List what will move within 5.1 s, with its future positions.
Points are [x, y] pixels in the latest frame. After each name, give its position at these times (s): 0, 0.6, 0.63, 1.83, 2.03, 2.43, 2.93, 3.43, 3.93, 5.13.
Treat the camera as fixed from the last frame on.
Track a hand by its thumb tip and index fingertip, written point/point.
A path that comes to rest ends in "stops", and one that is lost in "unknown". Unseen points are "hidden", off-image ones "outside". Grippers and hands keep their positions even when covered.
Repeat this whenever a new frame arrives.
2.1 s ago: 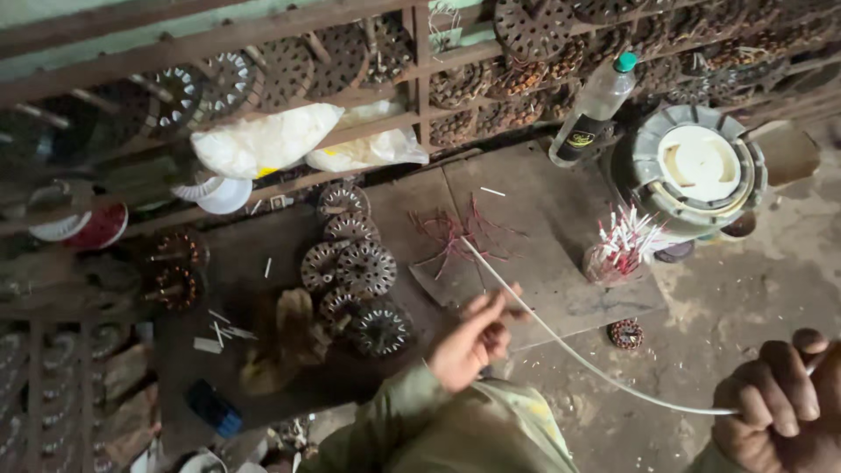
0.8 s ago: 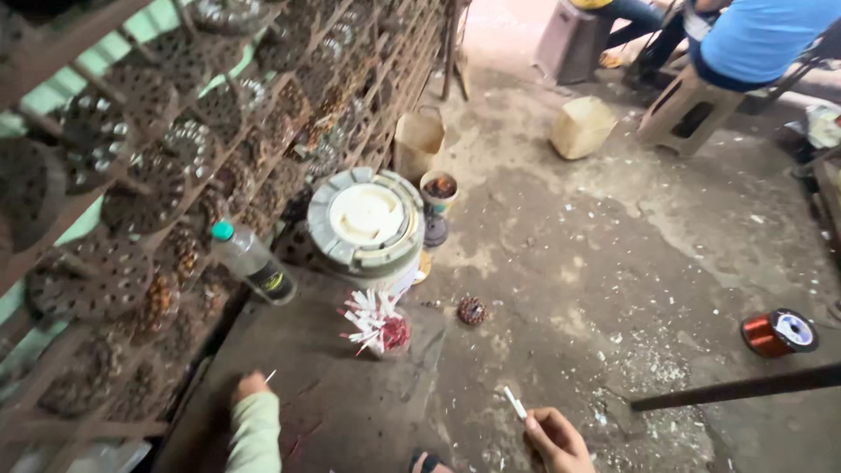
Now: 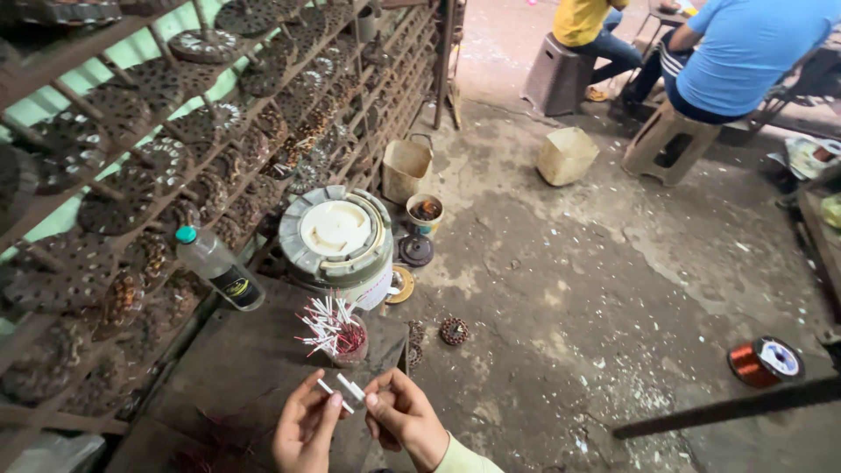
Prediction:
long white sleeve tube: [355, 390] [341, 397] [339, 399] outside outside outside outside outside outside [248, 406]
short white sleeve piece: [335, 395] [331, 394] [327, 395] outside outside outside outside outside outside [213, 471]
large metal scissors: hidden hidden hidden outside outside outside outside outside outside [285, 457]
left hand: [338, 402]/[323, 375] [335, 404]/[320, 384] [334, 404]/[318, 384] outside/[199, 467] outside outside outside outside outside [211, 471]/outside
right hand: [368, 398]/[368, 396] [357, 401]/[357, 399] [354, 402]/[353, 400] outside outside outside outside outside outside outside

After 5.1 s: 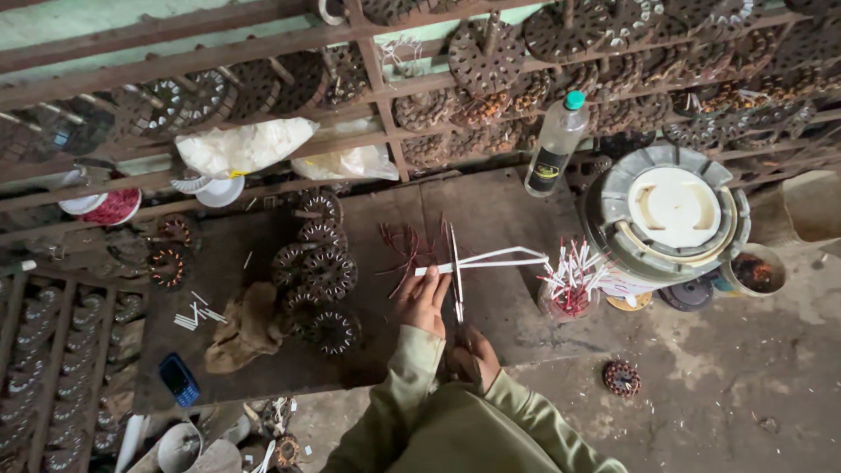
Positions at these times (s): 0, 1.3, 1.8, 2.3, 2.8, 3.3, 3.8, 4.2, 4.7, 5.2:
long white sleeve tube: [484, 260] [502, 284] [453, 266] [458, 306] [432, 296] [436, 307] [412, 288] [417, 287] [417, 285] [329, 280]
short white sleeve piece: [432, 271] [375, 302] [382, 281] [391, 257] [424, 267] [427, 271] [388, 257] [406, 265] [418, 275] [299, 279]
large metal scissors: [460, 309] [436, 325] [436, 325] [436, 325] [436, 325] [436, 325] [436, 325] [436, 325] [436, 325] [430, 319]
left hand: [431, 269]/[429, 274] [389, 281]/[379, 285] [401, 270]/[398, 257] [388, 262]/[383, 243] [422, 273]/[420, 249] [424, 277]/[421, 255] [390, 263]/[379, 243] [407, 274]/[400, 251] [419, 282]/[415, 261] [302, 272]/[303, 269]
right hand: [449, 347]/[448, 343] [495, 301]/[492, 272] [478, 274]/[470, 253] [499, 300]/[485, 283] [457, 310]/[453, 303] [455, 316]/[449, 316] [455, 309]/[452, 323] [436, 316]/[432, 309] [431, 298]/[432, 305] [445, 343]/[444, 327]

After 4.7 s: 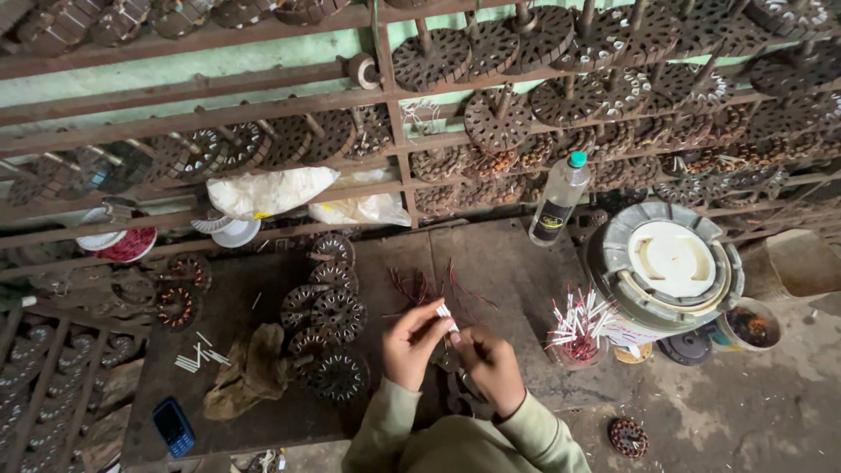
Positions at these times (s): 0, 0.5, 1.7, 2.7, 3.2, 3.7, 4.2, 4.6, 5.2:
long white sleeve tube: [449, 323] [361, 317] [420, 280] [486, 276] [486, 276] [453, 264] [462, 268] [460, 274] [466, 340]
short white sleeve piece: [444, 315] [325, 318] [390, 291] [459, 305] [407, 354] [390, 343] [409, 332] [428, 301] [440, 307]
large metal scissors: [455, 377] [446, 364] [461, 366] [473, 351] [470, 370] stops
left hand: [446, 323]/[442, 302] [329, 311]/[328, 309] [384, 284]/[390, 284] [459, 293]/[456, 296] [420, 329]/[415, 332] [400, 316]/[390, 310] [419, 311]/[413, 303] [423, 290]/[429, 284] [443, 306]/[439, 285]
right hand: [455, 339]/[456, 346] [461, 388]/[459, 371] [443, 381]/[441, 364] [470, 383]/[466, 373] [467, 374]/[477, 360] [444, 299]/[444, 278] [452, 295]/[443, 275] [485, 293]/[489, 287] [485, 328]/[479, 319]

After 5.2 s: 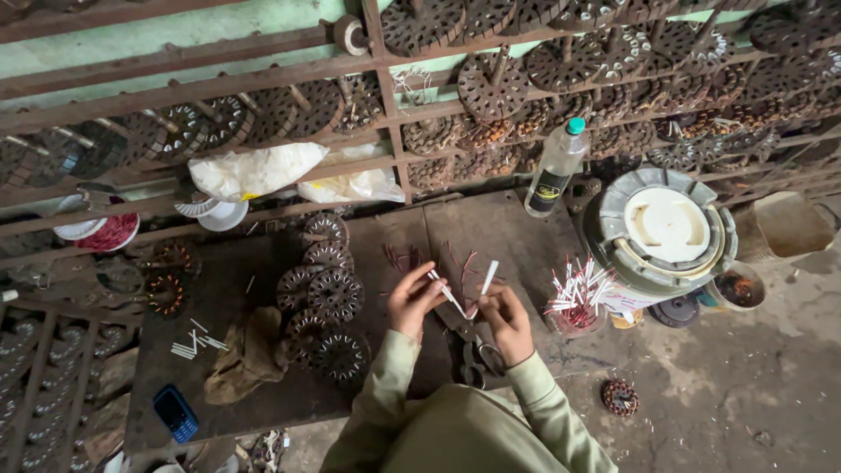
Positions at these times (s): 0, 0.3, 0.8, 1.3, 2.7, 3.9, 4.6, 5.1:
long white sleeve tube: [469, 313] [464, 312] [470, 318] [475, 317] [371, 287] [475, 274] [566, 184] [566, 184]
short white sleeve piece: [438, 281] [451, 294] [461, 298] [459, 297] [379, 288] [447, 277] [489, 276] [414, 312]
large metal scissors: [470, 342] [470, 342] [470, 342] [470, 342] [461, 341] [461, 325] [482, 327] [503, 329]
left hand: [441, 280]/[435, 259] [455, 293]/[453, 272] [465, 303]/[465, 283] [463, 303]/[459, 283] [382, 275]/[379, 272] [450, 272]/[443, 266] [493, 266]/[486, 259] [423, 288]/[411, 285]
right hand: [484, 300]/[478, 292] [471, 312]/[465, 309] [476, 329]/[471, 320] [473, 320]/[463, 323] [443, 359]/[459, 348] [443, 336]/[450, 315] [476, 339]/[476, 340] [494, 325]/[512, 334]

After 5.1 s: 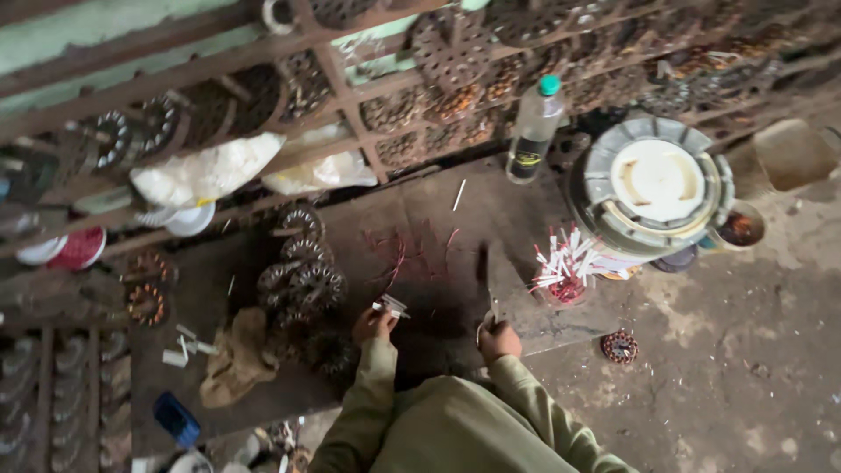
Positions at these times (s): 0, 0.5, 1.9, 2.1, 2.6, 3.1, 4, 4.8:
long white sleeve tube: [459, 194] [459, 194] hidden [309, 235] [367, 298] [413, 339] [491, 373] [479, 361]
large metal scissors: [490, 305] [484, 277] [480, 293] [480, 293] [480, 293] [480, 293] [491, 310] [487, 326]
left hand: [393, 284]/[381, 280] [384, 284]/[377, 280] [363, 279]/[349, 267] [378, 260]/[370, 242] [409, 259]/[402, 240] [441, 284]/[428, 257] [433, 260]/[428, 254] [429, 239]/[431, 237]
right hand: [472, 313]/[492, 319] [449, 283]/[466, 282] [372, 240]/[368, 235] [393, 266]/[391, 262] [430, 278]/[425, 274] [444, 297]/[447, 299] [490, 335]/[498, 333] [468, 358]/[469, 356]

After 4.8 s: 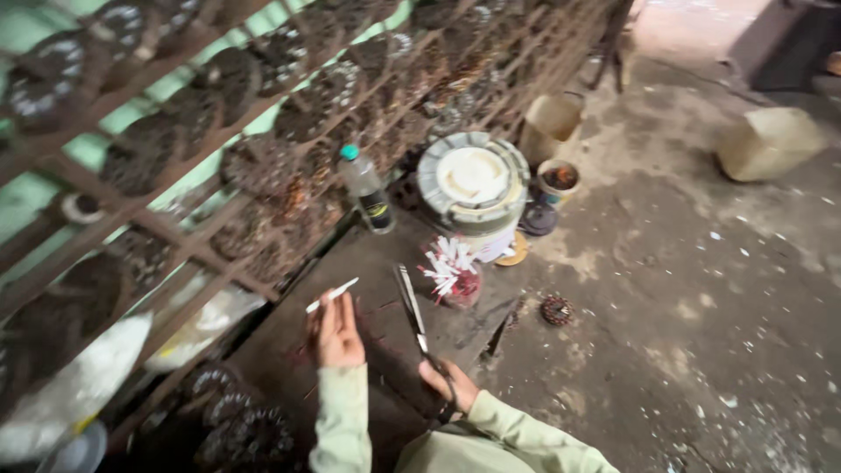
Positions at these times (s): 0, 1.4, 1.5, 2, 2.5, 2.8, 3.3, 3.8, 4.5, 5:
long white sleeve tube: [338, 292] [438, 269] [437, 267] [432, 265] [365, 345] [358, 405] hidden hidden hidden hidden
large metal scissors: [422, 342] [459, 308] [460, 307] [462, 302] [430, 327] [411, 316] [380, 304] [340, 337] stops
thin red wire: hidden hidden hidden hidden hidden hidden hidden hidden [333, 399] [325, 424]
short white sleeve piece: hidden hidden hidden hidden hidden hidden hidden hidden [276, 340] [259, 354]
left hand: [319, 292]/[320, 289] [430, 274]/[421, 271] [430, 271]/[422, 268] [424, 271]/[417, 269] [361, 337]/[353, 338] [351, 383]/[343, 385] [332, 383]/[326, 386] [313, 382]/[302, 382] [276, 348]/[273, 332] [258, 361]/[253, 339]
right hand: [410, 366]/[415, 368] [448, 347]/[456, 340] [445, 342]/[454, 329] [451, 343]/[465, 339] [428, 338]/[431, 344] [412, 338]/[432, 335] [394, 337]/[400, 313] [349, 337]/[360, 328] [325, 354]/[328, 346] [306, 376]/[309, 373]

